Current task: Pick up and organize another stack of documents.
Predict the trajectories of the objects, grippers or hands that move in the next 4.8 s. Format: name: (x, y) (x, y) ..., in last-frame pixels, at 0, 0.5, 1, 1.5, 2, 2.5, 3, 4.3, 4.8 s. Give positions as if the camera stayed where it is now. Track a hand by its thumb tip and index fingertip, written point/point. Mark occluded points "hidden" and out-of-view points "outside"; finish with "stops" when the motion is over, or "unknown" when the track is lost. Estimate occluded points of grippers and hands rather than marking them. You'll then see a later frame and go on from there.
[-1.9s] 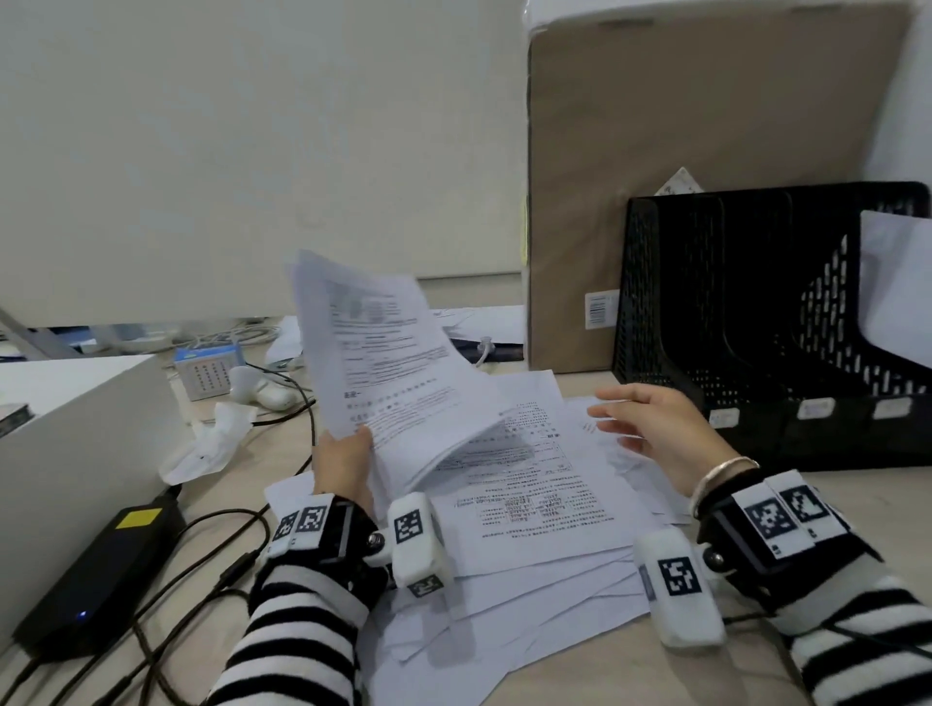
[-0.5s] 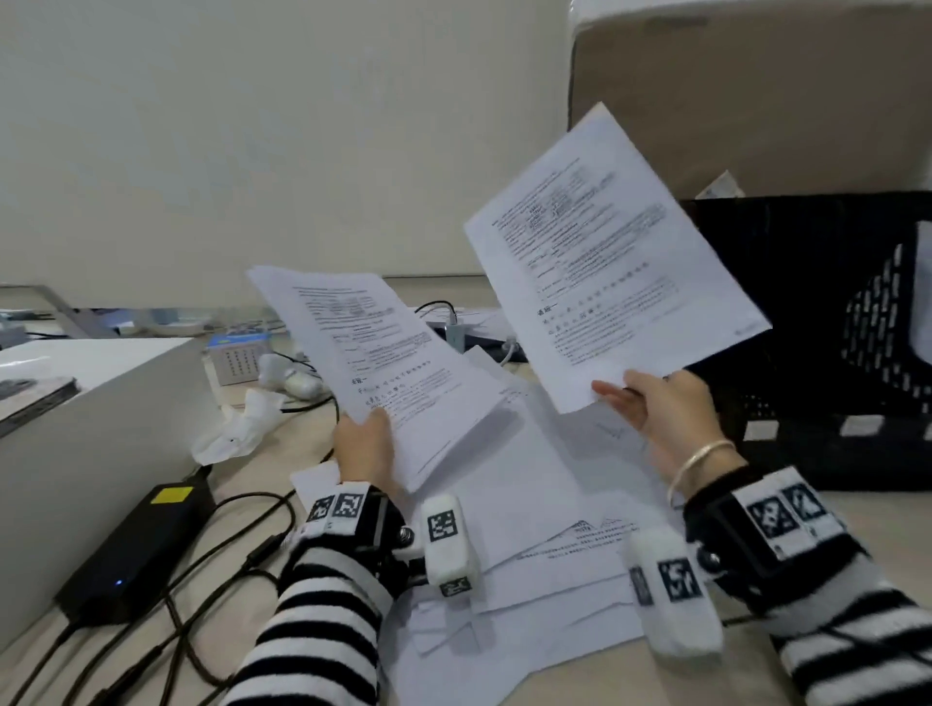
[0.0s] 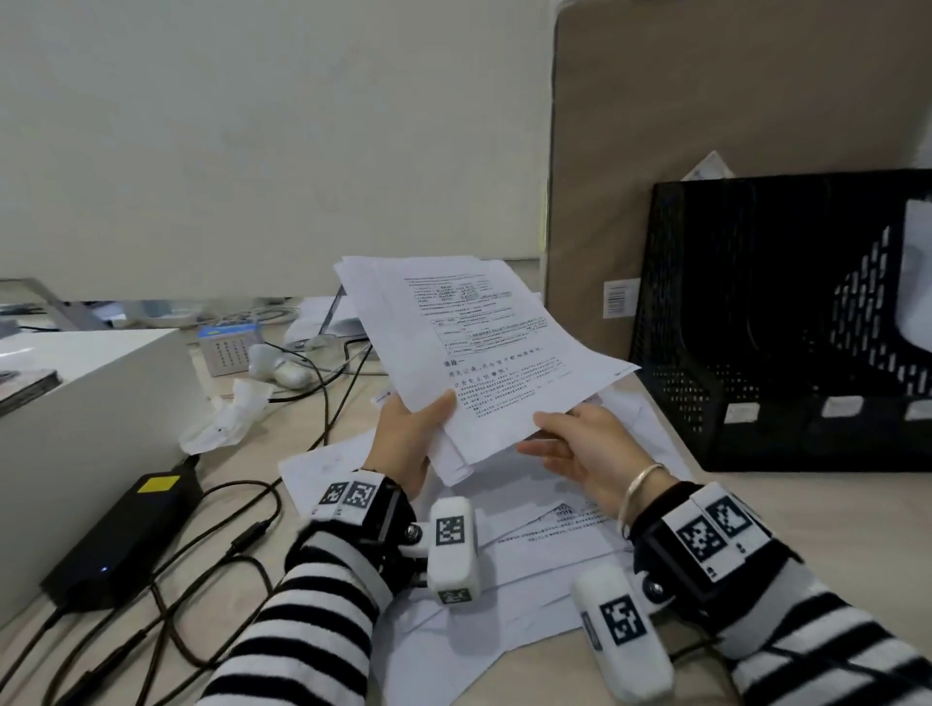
stack of printed documents: (466, 357) (477, 358) (339, 358) (316, 366) (343, 357) (404, 337) (412, 342) (497, 363) (393, 344)
printed paper sheet: (513, 492) (513, 492) (513, 492) (471, 468) (492, 260) (538, 375) (532, 375) (528, 358) hidden
left hand: (450, 391)/(449, 376) (452, 407)/(457, 391) (342, 422)/(331, 407) (330, 421)/(326, 414) (351, 419)/(342, 401) (403, 385)/(410, 386) (418, 410)/(420, 390) (453, 415)/(459, 399) (375, 404)/(375, 392)
right hand: (535, 413)/(531, 417) (590, 408)/(564, 388) (539, 382)/(534, 377) (474, 430)/(471, 397) (601, 256)/(587, 239) (635, 367)/(592, 361) (622, 354)/(650, 312) (609, 407)/(585, 385) (611, 383)/(602, 369)

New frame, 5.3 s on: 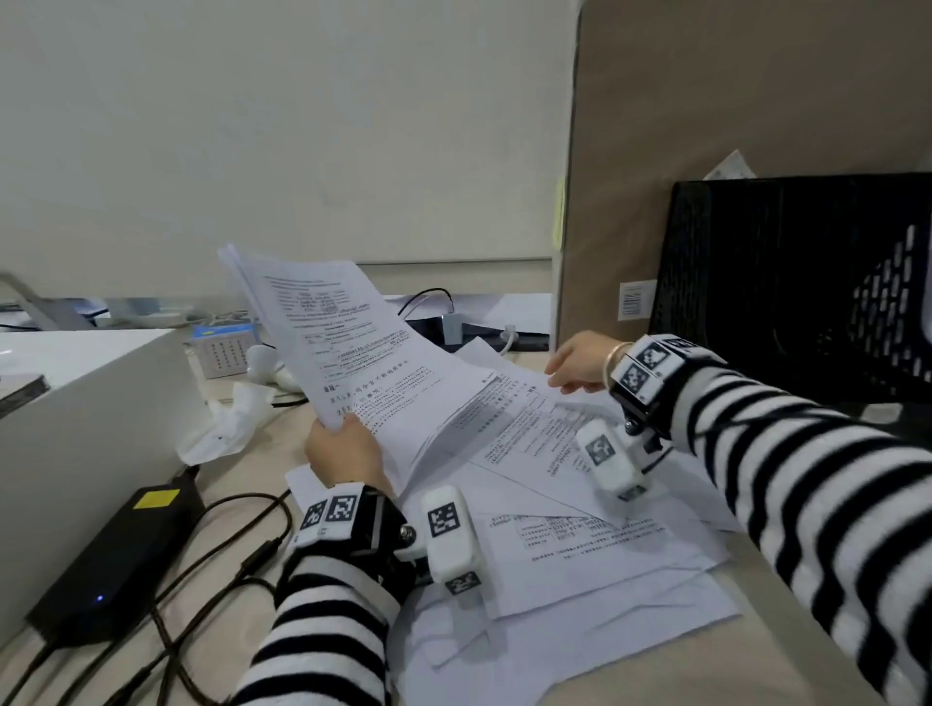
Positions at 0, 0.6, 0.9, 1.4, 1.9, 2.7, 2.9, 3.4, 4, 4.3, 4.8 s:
stack of printed documents: (361, 364) (282, 371) (263, 349) (344, 360) (468, 363) (512, 324) (522, 315) (509, 329) (331, 345) (301, 353) (328, 355)
printed paper sheet: (539, 437) (517, 441) (496, 375) (562, 283) (518, 345) (507, 324) hidden hidden hidden hidden hidden
printed paper sheet: hidden hidden hidden (533, 476) (533, 476) (533, 476) (533, 476) (533, 476) (533, 476) (477, 450) (488, 315)
left hand: (346, 416)/(341, 407) (293, 426)/(286, 422) (291, 409)/(277, 406) (348, 412)/(337, 396) (461, 372)/(459, 381) (466, 394)/(471, 378) (485, 389)/(480, 370) (466, 399)/(470, 395) (337, 409)/(330, 419) (323, 411)/(318, 418) (349, 411)/(347, 406)
right hand: (551, 382)/(549, 378) (456, 371)/(440, 357) (508, 284)/(506, 286) (614, 352)/(611, 349) (558, 410)/(559, 417) (622, 383)/(606, 364) (595, 385)/(586, 366) (576, 397)/(561, 393) (531, 397)/(522, 385) (509, 425)/(501, 382) (573, 277)/(573, 276)

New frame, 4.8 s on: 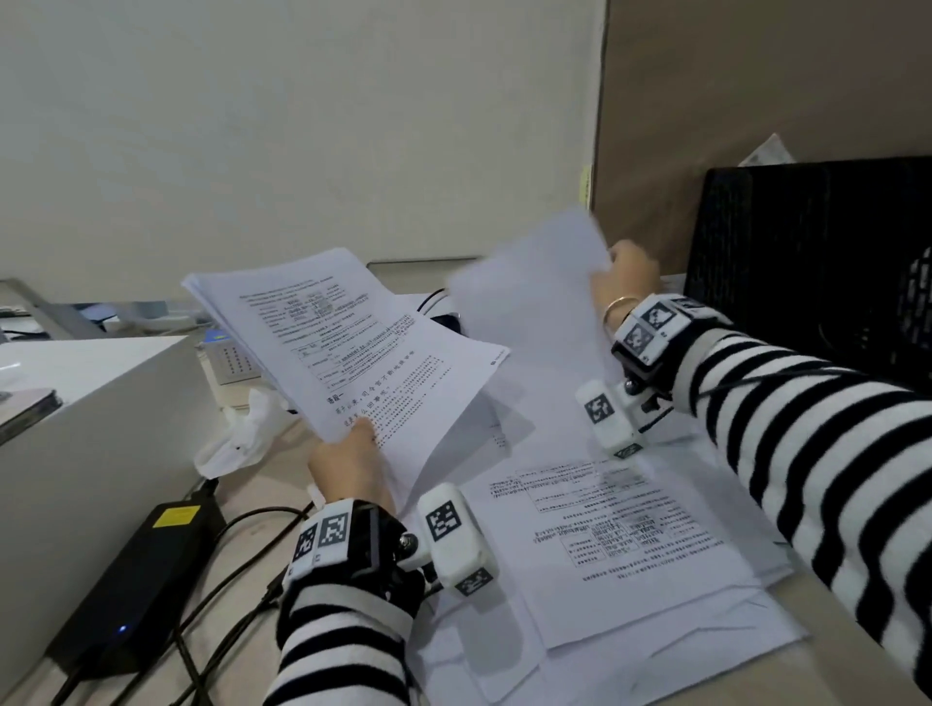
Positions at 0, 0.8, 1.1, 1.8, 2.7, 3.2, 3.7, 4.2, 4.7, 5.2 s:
stack of printed documents: (349, 361) (446, 346) (434, 329) (556, 307) (400, 341) (362, 348) (327, 341) (443, 352) (517, 333) (611, 342)
printed paper sheet: (536, 320) (678, 401) (691, 391) (799, 327) hidden hidden hidden hidden hidden hidden
printed paper sheet: (604, 531) (604, 531) (604, 531) (604, 531) (604, 531) (602, 510) (566, 298) (611, 325) (563, 337) hidden
left hand: (374, 420)/(370, 414) (476, 398)/(466, 399) (473, 434)/(468, 411) (527, 411)/(525, 388) (405, 413)/(395, 413) (373, 422)/(366, 423) (360, 414)/(343, 407) (454, 378)/(474, 385) (519, 403)/(522, 380) (457, 367)/(376, 353)
right hand: (603, 273)/(603, 272) (642, 417)/(626, 405) (660, 387)/(630, 395) (671, 383)/(652, 360) (653, 396)/(634, 391) (513, 411)/(506, 372) (671, 282)/(671, 284) (635, 399)/(628, 402) (630, 384)/(613, 393) (680, 394)/(677, 369)

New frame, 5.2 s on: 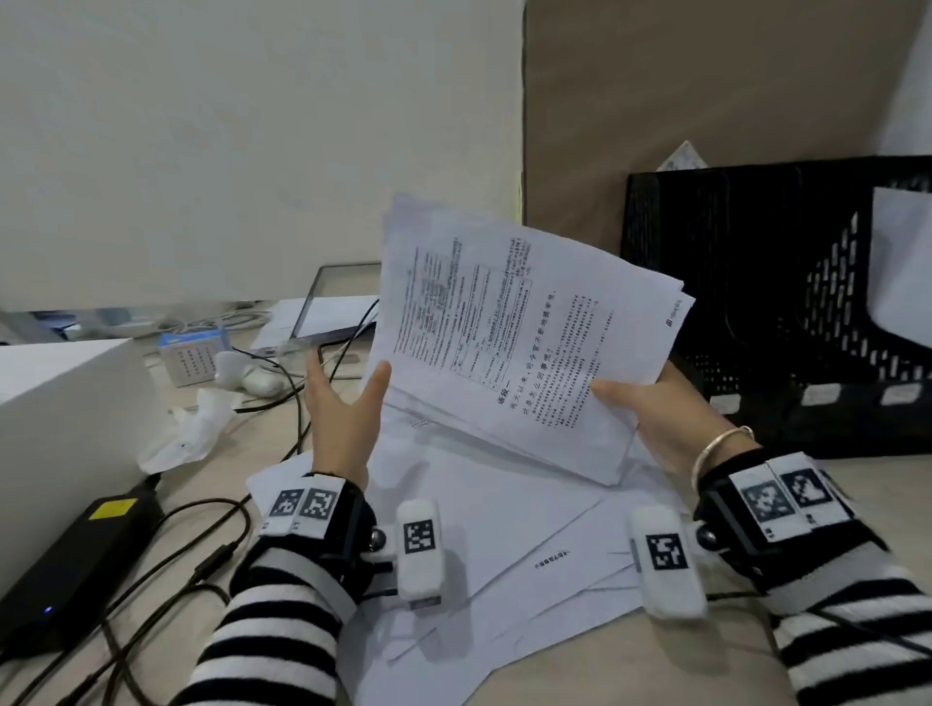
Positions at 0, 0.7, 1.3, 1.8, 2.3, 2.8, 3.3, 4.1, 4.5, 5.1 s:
stack of printed documents: (524, 335) (493, 362) (530, 319) (424, 350) (324, 352) (343, 366) (407, 374) (367, 337) (362, 339) (482, 373)
printed paper sheet: (488, 509) (488, 509) (488, 509) (488, 509) (490, 503) (494, 366) (490, 219) (492, 351) (493, 356) (489, 366)
left hand: (383, 361)/(310, 350) (415, 411)/(407, 385) (414, 365)/(422, 376) (444, 405)/(445, 375) (345, 419)/(327, 400) (344, 423)/(337, 407) (387, 424)/(390, 420) (396, 420)/(392, 392) (401, 405)/(404, 379) (450, 442)/(460, 408)
right hand: (585, 381)/(584, 358) (577, 409)/(568, 389) (575, 383)/(567, 363) (538, 395)/(520, 400) (474, 434)/(458, 396) (524, 324)/(533, 322) (582, 260)/(551, 250) (600, 312)/(603, 293) (577, 409)/(568, 393) (588, 406)/(586, 389)

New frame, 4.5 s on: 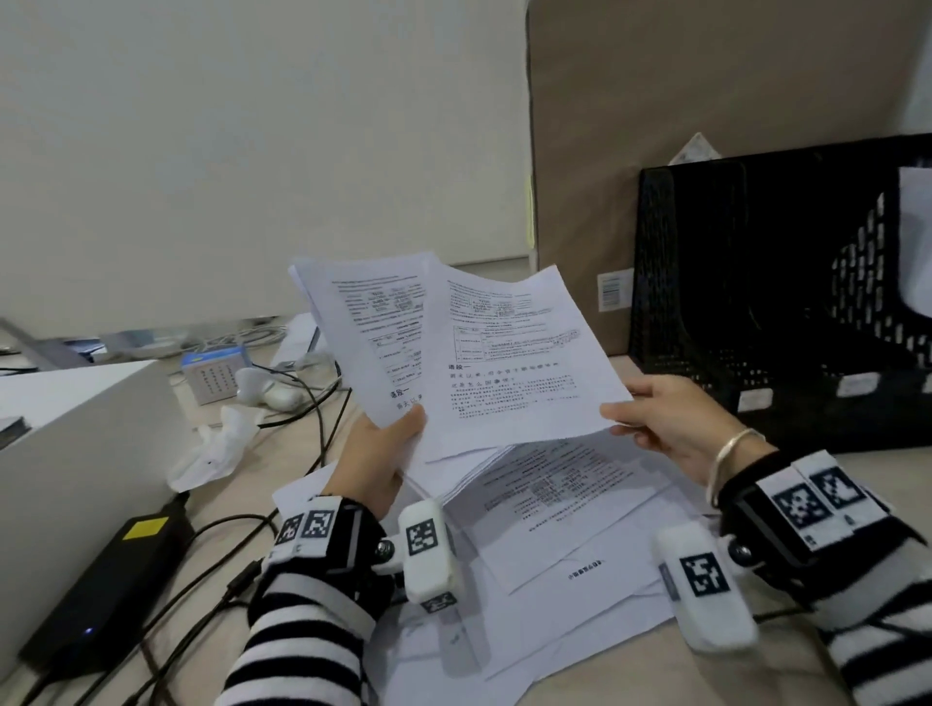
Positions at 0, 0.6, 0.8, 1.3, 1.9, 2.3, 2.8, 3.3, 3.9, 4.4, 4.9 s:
stack of printed documents: (382, 349) (503, 378) (519, 368) (527, 326) (531, 320) (420, 324) (343, 345) (311, 352) (320, 363) (488, 358) (513, 339)
printed paper sheet: (546, 498) (546, 498) (546, 498) (546, 498) (546, 498) (546, 498) (546, 498) (517, 477) (575, 278) (531, 353) (541, 342)
left hand: (423, 414)/(425, 388) (475, 450)/(483, 414) (487, 464)/(492, 424) (472, 395)/(446, 363) (494, 428)/(498, 417) (403, 414)/(408, 418) (361, 424)/(358, 428) (339, 424)/(336, 425) (353, 422)/(350, 422) (449, 380)/(482, 393) (497, 412)/(510, 397)
right hand: (602, 411)/(591, 395) (613, 408)/(609, 390) (617, 421)/(603, 404) (592, 396)/(581, 377) (591, 397)/(587, 392) (621, 370)/(597, 389) (536, 389)/(530, 387) (471, 404)/(461, 382) (618, 350)/(623, 344) (575, 405)/(575, 412) (570, 391)/(553, 387)

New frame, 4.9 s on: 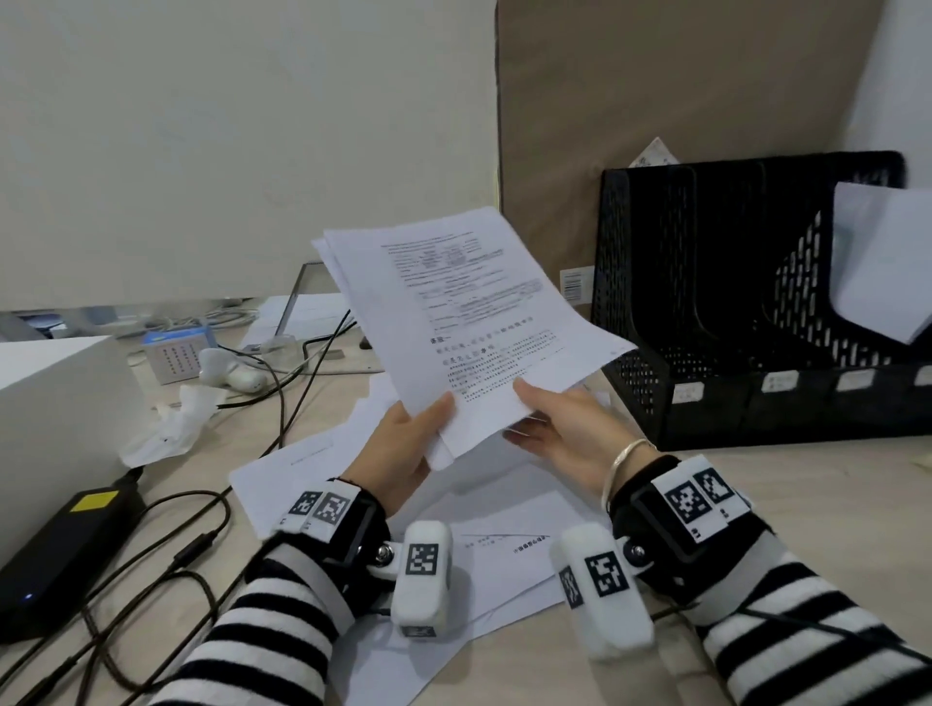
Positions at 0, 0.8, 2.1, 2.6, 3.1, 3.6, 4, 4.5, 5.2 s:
stack of printed documents: (466, 328) (480, 335) (465, 356) (432, 335) (280, 342) (300, 342) (328, 347) (318, 332) (276, 325)
printed paper sheet: (495, 495) (495, 495) (495, 495) (495, 495) (485, 472) (495, 479) (484, 235) (482, 394) (481, 414)
left hand: (448, 397)/(463, 383) (357, 355)/(353, 339) (428, 387)/(432, 356) (422, 414)/(426, 373) (312, 411)/(303, 394) (315, 402)/(307, 385) (330, 407)/(335, 391) (333, 410)/(335, 390) (312, 390)/(301, 382)
right hand: (517, 379)/(503, 375) (595, 349)/(570, 336) (519, 405)/(511, 399) (495, 393)/(487, 402) (459, 423)/(460, 389) (504, 390)/(509, 387) (569, 240)/(570, 258) (574, 397)/(575, 369) (543, 408)/(545, 393)

